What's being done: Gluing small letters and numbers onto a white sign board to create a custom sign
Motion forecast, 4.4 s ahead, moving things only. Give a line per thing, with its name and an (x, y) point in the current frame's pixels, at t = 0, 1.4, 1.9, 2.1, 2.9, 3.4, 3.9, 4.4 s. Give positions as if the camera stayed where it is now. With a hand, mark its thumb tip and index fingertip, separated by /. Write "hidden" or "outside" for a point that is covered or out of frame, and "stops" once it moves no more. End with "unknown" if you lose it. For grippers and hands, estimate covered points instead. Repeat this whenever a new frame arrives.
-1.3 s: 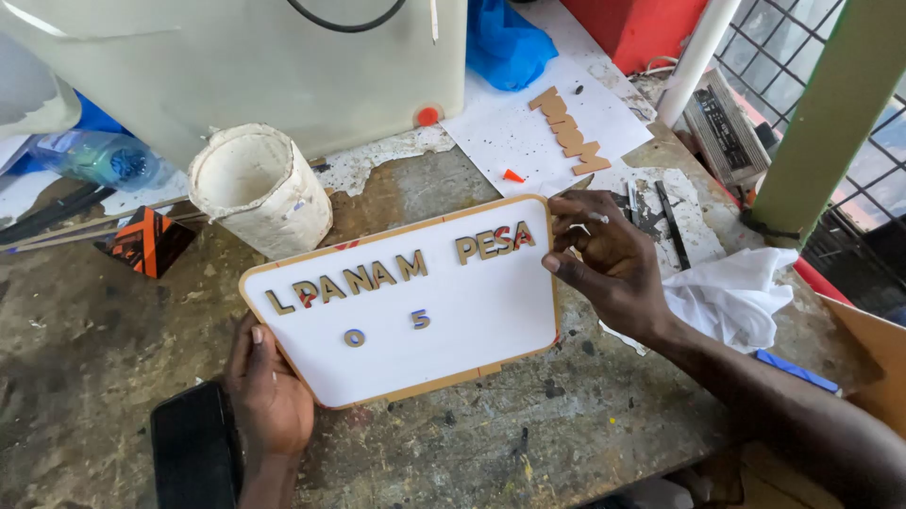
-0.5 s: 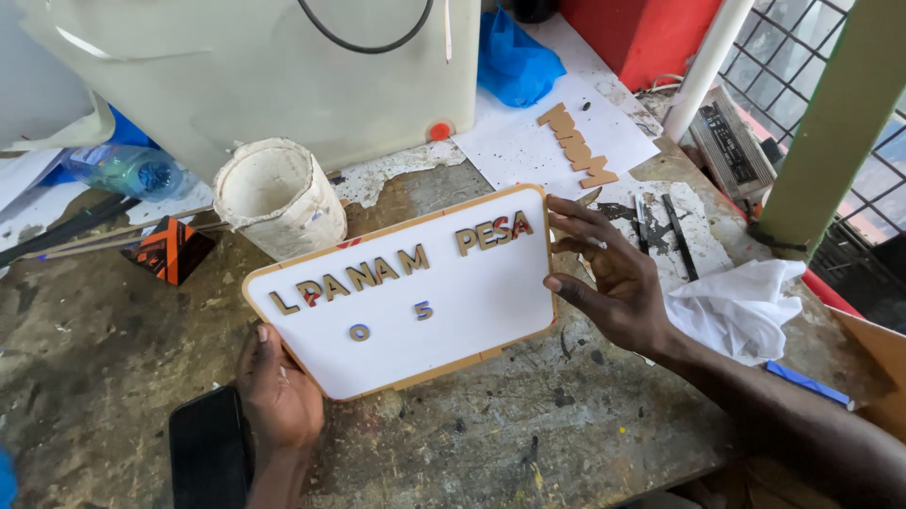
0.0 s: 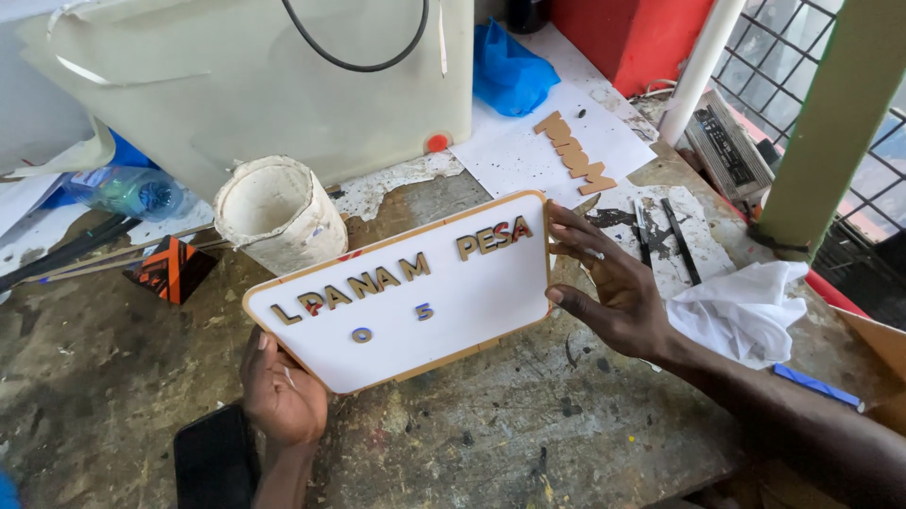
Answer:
white sign board with tan border: (408, 293) (404, 294) (400, 300) (389, 301) (409, 168) (467, 133) (455, 150) (451, 163)
left hand: (266, 339)/(273, 308) (264, 345)/(280, 299) (250, 343)/(271, 301) (248, 343)/(268, 306) (249, 226)/(282, 190) (377, 233)/(394, 218) (377, 244)/(389, 228) (373, 250)/(381, 229)
right hand: (553, 293)/(557, 230) (552, 295)/(556, 233) (538, 306)/(550, 221) (527, 310)/(514, 269) (562, 177)/(556, 142) (588, 146)/(592, 117) (569, 161)/(579, 128) (561, 174)/(567, 143)

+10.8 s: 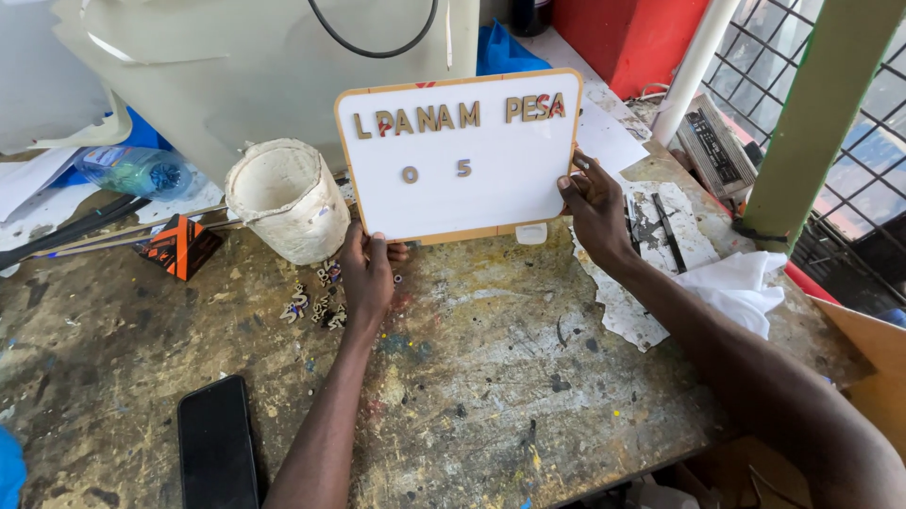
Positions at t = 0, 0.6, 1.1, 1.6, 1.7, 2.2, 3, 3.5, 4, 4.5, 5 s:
white sign board with tan border: (459, 157) (454, 158) (491, 180) (497, 185) (498, 186) (498, 186) (464, 258) (424, 317) (414, 323) (411, 322) (402, 317)
left hand: (373, 237)/(376, 215) (369, 227)/(380, 225) (391, 231)/(402, 227) (404, 240)/(407, 248) (403, 240)/(406, 249) (400, 243)/(402, 253) (376, 279)/(386, 262) (338, 298)/(342, 285) (300, 286)/(319, 285) (265, 278)/(320, 272) (245, 288)/(312, 258)
right hand: (559, 176)/(566, 147) (562, 174)/(561, 152) (593, 152)/(591, 141) (590, 146)/(593, 142) (590, 146)/(595, 143) (597, 144)/(598, 139) (545, 189)/(532, 181) (493, 246)/(486, 231) (497, 298)/(477, 238) (507, 302)/(483, 232) (507, 306)/(487, 226)

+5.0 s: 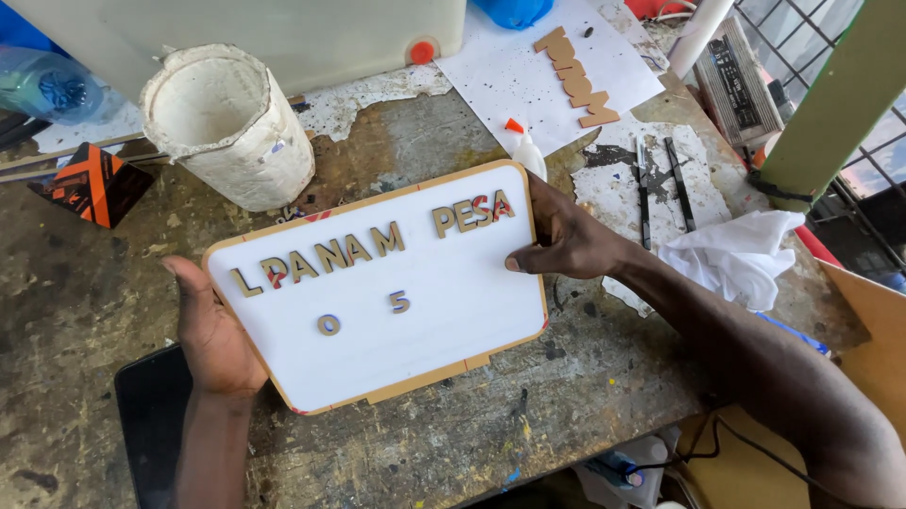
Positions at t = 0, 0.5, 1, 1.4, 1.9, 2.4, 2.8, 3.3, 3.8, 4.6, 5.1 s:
white sign board with tan border: (385, 286) (393, 288) (403, 293) (412, 297) (430, 302) (437, 372) (433, 364) stops
small white glue bottle: (528, 157) (528, 157) (528, 157) (528, 157) (528, 157) (528, 157) (528, 157) (528, 157) (523, 164) (504, 197) (514, 189)
left hand: (174, 256)/(266, 212) (211, 239)/(286, 224) (232, 236)/(298, 233) (265, 263)/(280, 260) (298, 267)/(302, 246) (347, 305)/(347, 299) (367, 318)/(364, 298) (394, 318)/(393, 305) (393, 327)/(394, 316) (270, 268)/(263, 274) (227, 267)/(218, 275)
right hand: (506, 269)/(485, 172) (496, 253)/(473, 184) (497, 201)/(480, 181) (518, 198)/(495, 187) (514, 209)/(491, 197) (520, 217)/(495, 190) (554, 159)/(553, 163) (524, 173)/(549, 134) (524, 187)/(532, 149) (494, 218)/(500, 194) (503, 205)/(508, 181)

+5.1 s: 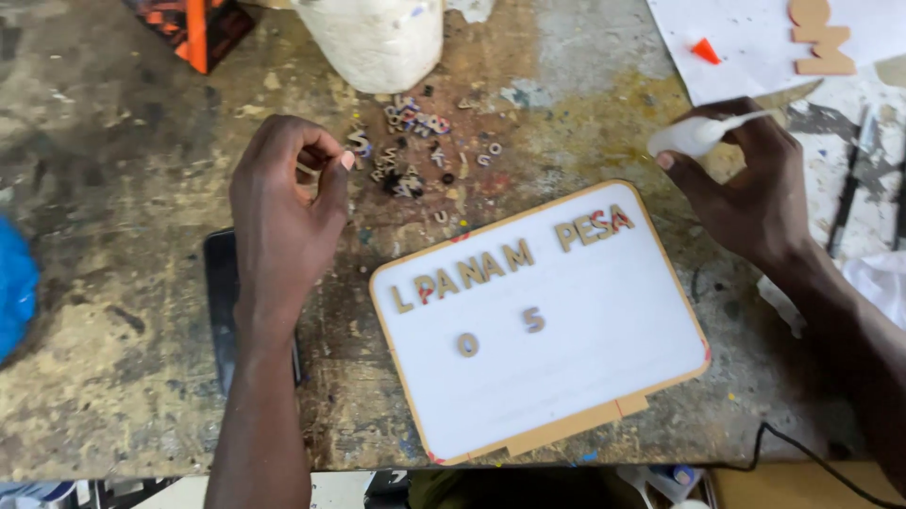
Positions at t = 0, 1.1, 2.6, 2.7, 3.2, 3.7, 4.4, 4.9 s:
small white glue bottle: (689, 137) (670, 148) (660, 166) (657, 164) (655, 170) (660, 155) (660, 148) (675, 146)
small blue and tan cut-out character: hidden (373, 174) (522, 273) (550, 294) (544, 267) (523, 261) (525, 237) (543, 245)
left hand: (341, 155)/(332, 163) (354, 165)/(370, 154) (529, 294)/(540, 259) (551, 317)/(562, 279) (542, 278)/(552, 261) (526, 243)/(536, 252) (524, 245)/(522, 234) (535, 255)/(545, 237)
right hand: (667, 155)/(686, 125) (651, 166)/(667, 143) (633, 185)/(650, 151) (628, 188)/(647, 145) (630, 186)/(640, 160) (639, 172)/(648, 150) (645, 173)/(659, 132) (767, 140)/(768, 155)

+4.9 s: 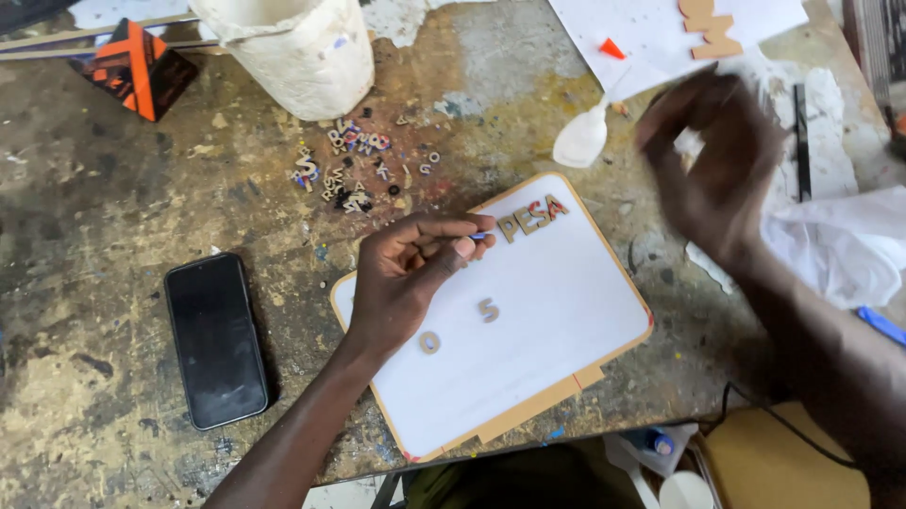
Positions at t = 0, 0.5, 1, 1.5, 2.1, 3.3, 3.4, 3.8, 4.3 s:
small blue and tan cut-out character: (478, 236) (505, 254) (506, 259) (507, 261) (505, 269) stops
left hand: (472, 246)/(480, 229) (500, 273)/(499, 259) (498, 273)/(500, 256) (504, 278)/(502, 254) (501, 284)/(500, 268) stops
right hand: (655, 118)/(657, 130) (514, 246)/(509, 242) (525, 255)/(516, 261) (526, 261)/(514, 260) (523, 267)/(511, 268) (524, 275)/(519, 262) (526, 273)/(519, 263) stops

